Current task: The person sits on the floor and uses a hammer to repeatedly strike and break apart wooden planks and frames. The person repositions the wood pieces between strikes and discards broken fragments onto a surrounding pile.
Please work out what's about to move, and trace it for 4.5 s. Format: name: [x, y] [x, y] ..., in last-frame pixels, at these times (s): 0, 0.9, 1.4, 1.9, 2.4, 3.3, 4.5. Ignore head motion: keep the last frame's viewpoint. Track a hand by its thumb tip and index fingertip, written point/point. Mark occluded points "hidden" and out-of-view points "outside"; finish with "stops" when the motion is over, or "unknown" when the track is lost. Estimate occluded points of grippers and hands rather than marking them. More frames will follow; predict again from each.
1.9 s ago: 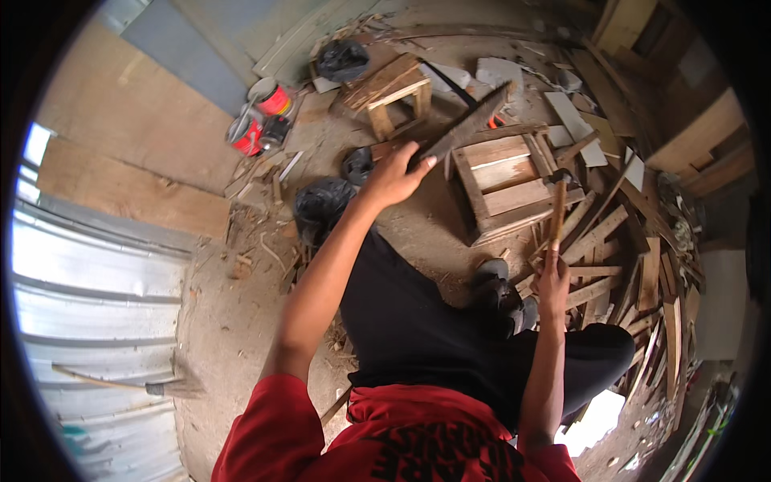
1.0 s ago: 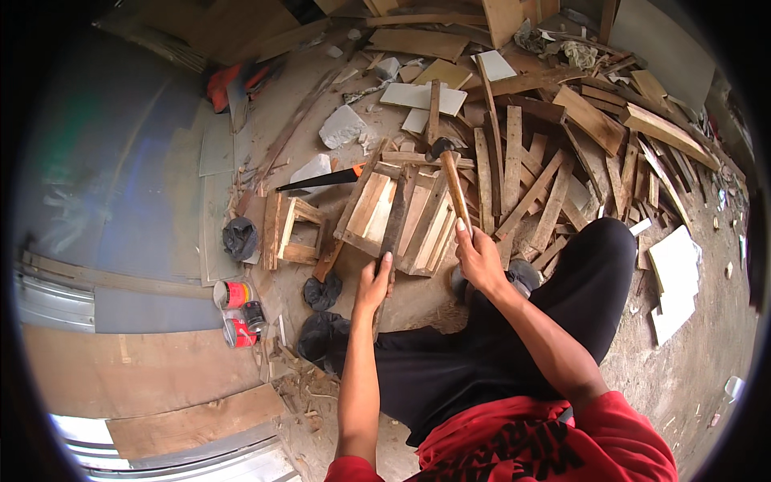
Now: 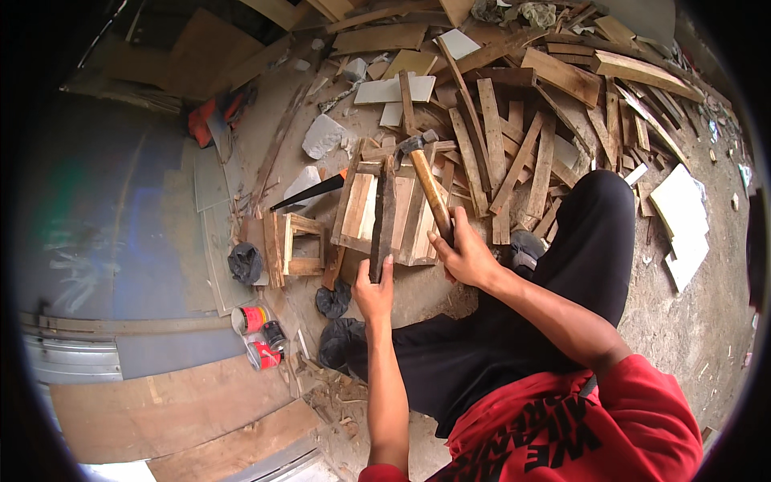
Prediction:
claw hammer with wooden handle: [432, 194] [433, 222] [423, 206] [444, 200] [442, 204] [433, 191] [449, 181]
dark narrow wooden plank: [382, 231] [366, 246] [353, 245] [379, 255] [366, 257] [361, 252] [346, 234]
left hand: [390, 257]/[378, 262] [364, 273]/[344, 265] [356, 273]/[343, 272] [374, 273]/[367, 256] [368, 255]/[366, 239] [363, 249]/[363, 236] [356, 228]/[358, 226]
right hand: [431, 238]/[445, 224] [437, 239]/[447, 242] [423, 240]/[431, 243] [442, 232]/[457, 246] [445, 227]/[462, 243] [434, 222]/[451, 237] [456, 185]/[453, 214]

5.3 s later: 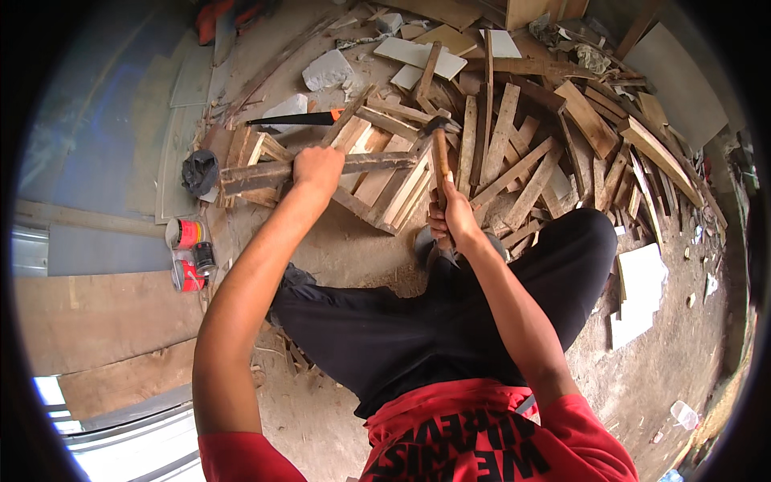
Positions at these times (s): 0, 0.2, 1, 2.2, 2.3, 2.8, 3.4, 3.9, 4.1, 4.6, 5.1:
claw hammer with wooden handle: [442, 172] [430, 178] [399, 228] [396, 239] [405, 239] [443, 173] [394, 220] [398, 229] [402, 227] [408, 211] [382, 242]
dark narrow wooden plank: [318, 167] [316, 172] [306, 200] [291, 186] [302, 189] [351, 170] [301, 200] [313, 209] [318, 208] [214, 284] [234, 302]
left hand: [329, 163]/[332, 159] [327, 170]/[331, 164] [311, 238]/[307, 225] [293, 198]/[271, 186] [311, 198]/[289, 189] [372, 178]/[371, 198] [336, 194]/[337, 193] [346, 212]/[346, 215] [355, 214]/[352, 219] [210, 265]/[216, 268] [202, 294]/[225, 290]
right hand: [448, 176]/[438, 202] [439, 181]/[436, 209] [410, 226]/[399, 251] [416, 253]/[391, 266] [426, 247]/[400, 260] [440, 209]/[437, 198] [409, 257]/[417, 237] [414, 257]/[423, 239] [418, 254]/[427, 235] [421, 240]/[428, 223] [398, 265]/[406, 251]

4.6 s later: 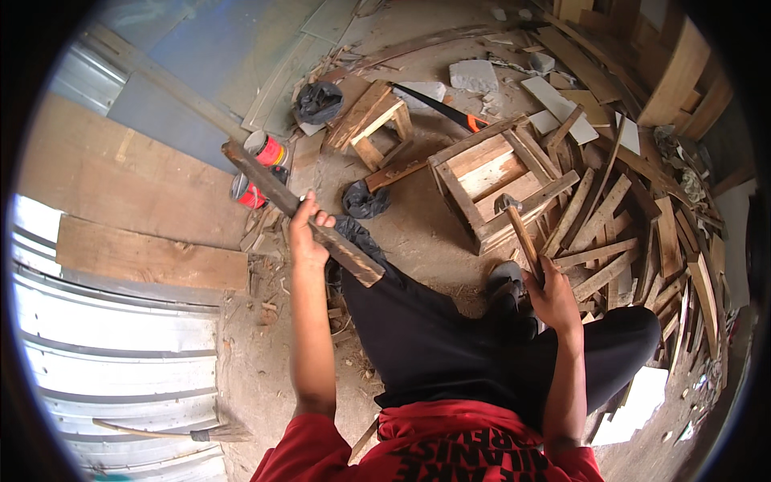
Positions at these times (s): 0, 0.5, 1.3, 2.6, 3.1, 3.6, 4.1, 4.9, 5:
claw hammer with wooden handle: [526, 245] [492, 260] [525, 251] [519, 233] [552, 230] [572, 217] [560, 224] [564, 227] [571, 228]
dark narrow wooden plank: [305, 214] [312, 241] [408, 226] [482, 205] [476, 205] [486, 208] stops
left hand: [311, 195]/[314, 201] [283, 218]/[308, 225] [352, 218]/[410, 211] [477, 199]/[482, 208] [513, 204]/[507, 188] [518, 211]/[512, 193] stops
right hand: [527, 274]/[536, 263] [498, 286]/[507, 277] [504, 280]/[508, 264] [514, 258]/[525, 252] [545, 247]/[541, 250] [563, 237]/[564, 235] [555, 242]/[552, 251] [559, 246]/[557, 253] [563, 245]/[559, 253]

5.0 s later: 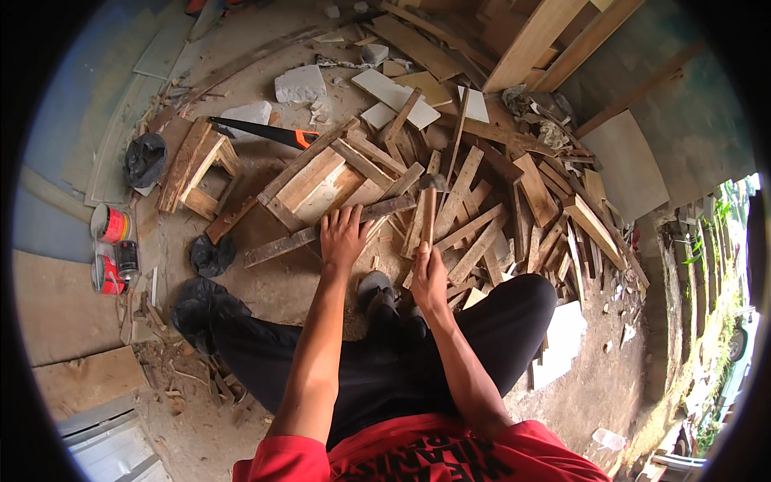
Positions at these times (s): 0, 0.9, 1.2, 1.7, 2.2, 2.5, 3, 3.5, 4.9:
claw hammer with wooden handle: [428, 225] [431, 231] [416, 233] [433, 235] [441, 220] [448, 200] [432, 224] [437, 240] [377, 322]
dark narrow wooden plank: [331, 228] [333, 228] [326, 228] [335, 223] [335, 220] [334, 222] [334, 221] [340, 191] [222, 236]
left hand: [370, 221]/[358, 205] [370, 219]/[358, 202] [369, 218]/[358, 201] [374, 220]/[364, 202] [373, 219]/[361, 202] [369, 218]/[358, 202] [369, 218]/[357, 201] [346, 195]/[335, 193] [245, 249]/[251, 232]
right hand: [423, 246]/[421, 253] [428, 248]/[418, 262] [420, 249]/[417, 264] [430, 249]/[426, 261] [439, 235]/[435, 258] [442, 223]/[435, 237] [429, 242]/[426, 255] [429, 249]/[414, 270] [398, 314]/[386, 354]

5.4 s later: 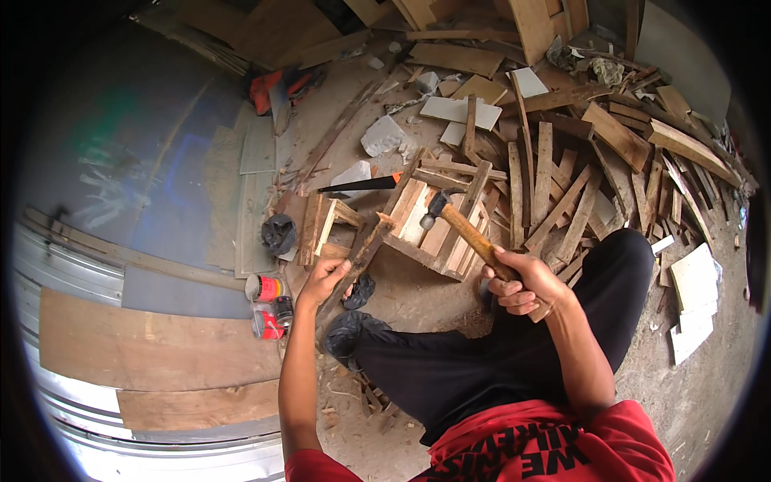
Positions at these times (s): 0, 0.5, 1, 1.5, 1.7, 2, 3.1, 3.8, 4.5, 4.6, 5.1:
claw hammer with wooden handle: [478, 243] [457, 290] [464, 293] [460, 295] [458, 291] [462, 287] [454, 279] [454, 283] [458, 272] [453, 276] [442, 289]
dark narrow wooden plank: [351, 270] [357, 265] [359, 266] [359, 266] [353, 269] [358, 269] [394, 256] [399, 273] [378, 343] [371, 331] [363, 274]
left hand: [347, 262]/[349, 279] [362, 263]/[360, 279] [367, 270]/[372, 263] [364, 271]/[371, 261] [360, 268]/[363, 272] [364, 271]/[361, 279] [409, 244]/[409, 247] [418, 267]/[418, 271] [334, 335]/[348, 333] [339, 328]/[361, 318] [366, 277]/[358, 268]
right hand: [497, 250]/[490, 277] [469, 286]/[469, 318] [471, 292]/[478, 322] [471, 292]/[473, 320] [474, 286]/[475, 317] [472, 281]/[471, 310] [461, 297]/[477, 302] [464, 304]/[482, 301] [465, 288]/[479, 296] [461, 286]/[470, 305] [461, 294]/[461, 326]

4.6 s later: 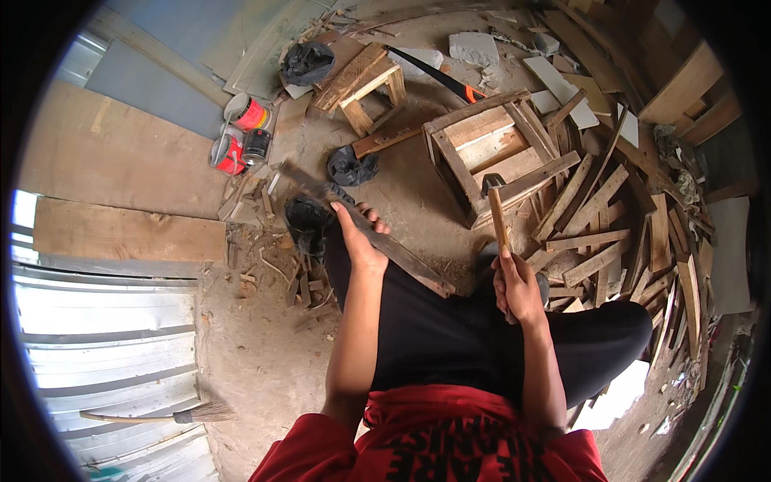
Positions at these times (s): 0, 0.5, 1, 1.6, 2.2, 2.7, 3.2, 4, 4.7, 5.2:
claw hammer with wooden handle: [501, 233] [514, 251] [515, 272] [503, 274] [501, 277] [501, 281] [497, 280] [493, 286] [500, 277] [515, 277]
dark narrow wooden plank: [366, 230] [420, 166] [390, 163] [376, 166] [373, 174] [372, 170] [373, 168] [362, 173] [364, 168] [375, 178]
left hand: [331, 207]/[363, 208] [428, 174]/[415, 155] [391, 177]/[384, 149] [391, 185]/[383, 153] [380, 189]/[374, 158] [378, 187]/[370, 154] [383, 185]/[367, 159] [374, 190]/[354, 163] [369, 187]/[350, 160] [379, 191]/[352, 171]
right hand: [506, 250]/[496, 271] [534, 272]/[504, 299] [537, 280]/[513, 315] [522, 279]/[502, 313] [520, 282]/[502, 315] [520, 285]/[502, 319] [513, 279]/[495, 314] [506, 285]/[490, 319] [511, 288]/[499, 315] [520, 293]/[515, 311]

